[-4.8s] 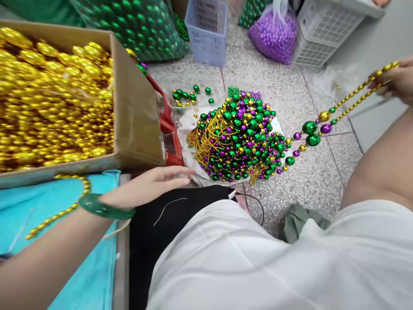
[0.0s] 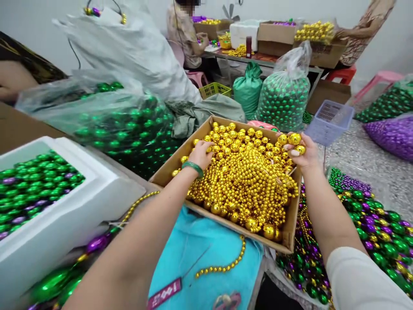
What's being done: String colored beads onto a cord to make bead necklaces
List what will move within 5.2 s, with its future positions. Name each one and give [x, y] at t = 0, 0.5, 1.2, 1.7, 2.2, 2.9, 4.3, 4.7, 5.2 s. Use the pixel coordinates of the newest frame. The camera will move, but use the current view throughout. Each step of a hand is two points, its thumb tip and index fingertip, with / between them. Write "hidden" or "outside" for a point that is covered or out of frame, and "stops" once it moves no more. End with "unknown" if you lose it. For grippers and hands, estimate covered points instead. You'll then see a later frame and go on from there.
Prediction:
handful of large gold beads: [292, 143] [239, 220] outside outside stops
pair of large gold beads: [209, 146] [102, 288] outside hidden hidden hidden hidden hidden hidden
left hand: [212, 153]/[215, 146] [92, 239]/[147, 231] outside unknown
right hand: [298, 133]/[288, 136] [241, 207]/[228, 203] outside outside unknown

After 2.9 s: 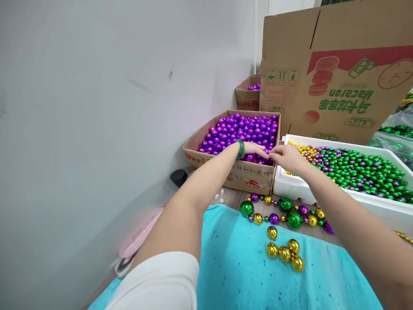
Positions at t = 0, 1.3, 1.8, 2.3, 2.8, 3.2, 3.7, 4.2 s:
handful of large purple beads: hidden [223, 181] [258, 231] [260, 244] [264, 259] [264, 259] hidden hidden
handful of large purple beads: hidden hidden [276, 220] [269, 247] [276, 254] [276, 254] hidden hidden
left hand: [268, 158]/[269, 157] [235, 173]/[236, 160] [263, 240]/[260, 225] unknown
right hand: [272, 154]/[269, 158] [250, 161]/[254, 160] [271, 221]/[270, 209] [269, 262]/[270, 240] [308, 265]/[308, 245] [298, 300]/[295, 277] outside outside

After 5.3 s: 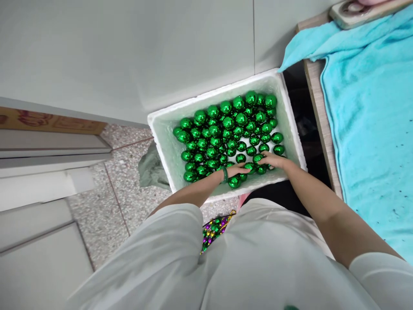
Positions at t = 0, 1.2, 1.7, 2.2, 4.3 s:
handful of large green beads: [250, 169] [244, 171] [249, 167] [243, 158] outside
left hand: [250, 171]/[252, 166] [242, 162]/[246, 164] [242, 159]/[247, 161] unknown
right hand: [257, 163]/[258, 156] [247, 171]/[247, 167] [252, 154]/[250, 159] [247, 144]/[242, 150] outside

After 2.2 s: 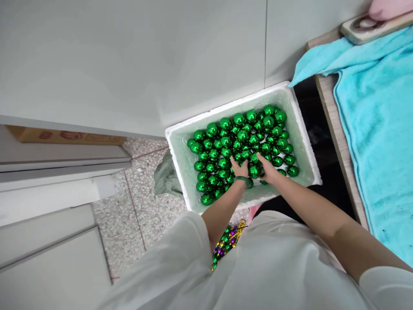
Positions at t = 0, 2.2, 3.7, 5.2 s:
handful of large green beads: [254, 167] outside outside outside
large green bead: hidden hidden [253, 127] outside
right hand: [258, 154]/[253, 159] outside outside unknown

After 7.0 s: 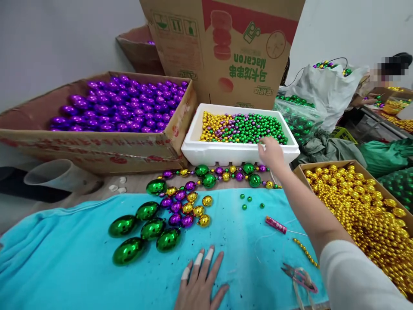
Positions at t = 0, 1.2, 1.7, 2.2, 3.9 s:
few small purple beads: hidden hidden hidden [225, 130] [224, 207]
right hand: [256, 150]/[256, 148] [253, 204]/[244, 203] [236, 131]/[232, 132] [232, 140]/[227, 138] [214, 135]/[207, 128]

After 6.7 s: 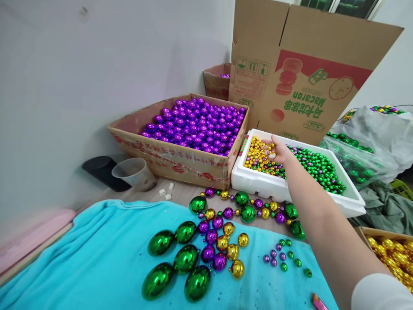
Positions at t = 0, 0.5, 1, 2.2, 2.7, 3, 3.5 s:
few small gold beads: [269, 152] [263, 163] [267, 162] [272, 262] stops
right hand: [272, 134]/[262, 141] [261, 169]/[261, 167] [265, 166]/[265, 166] outside unknown

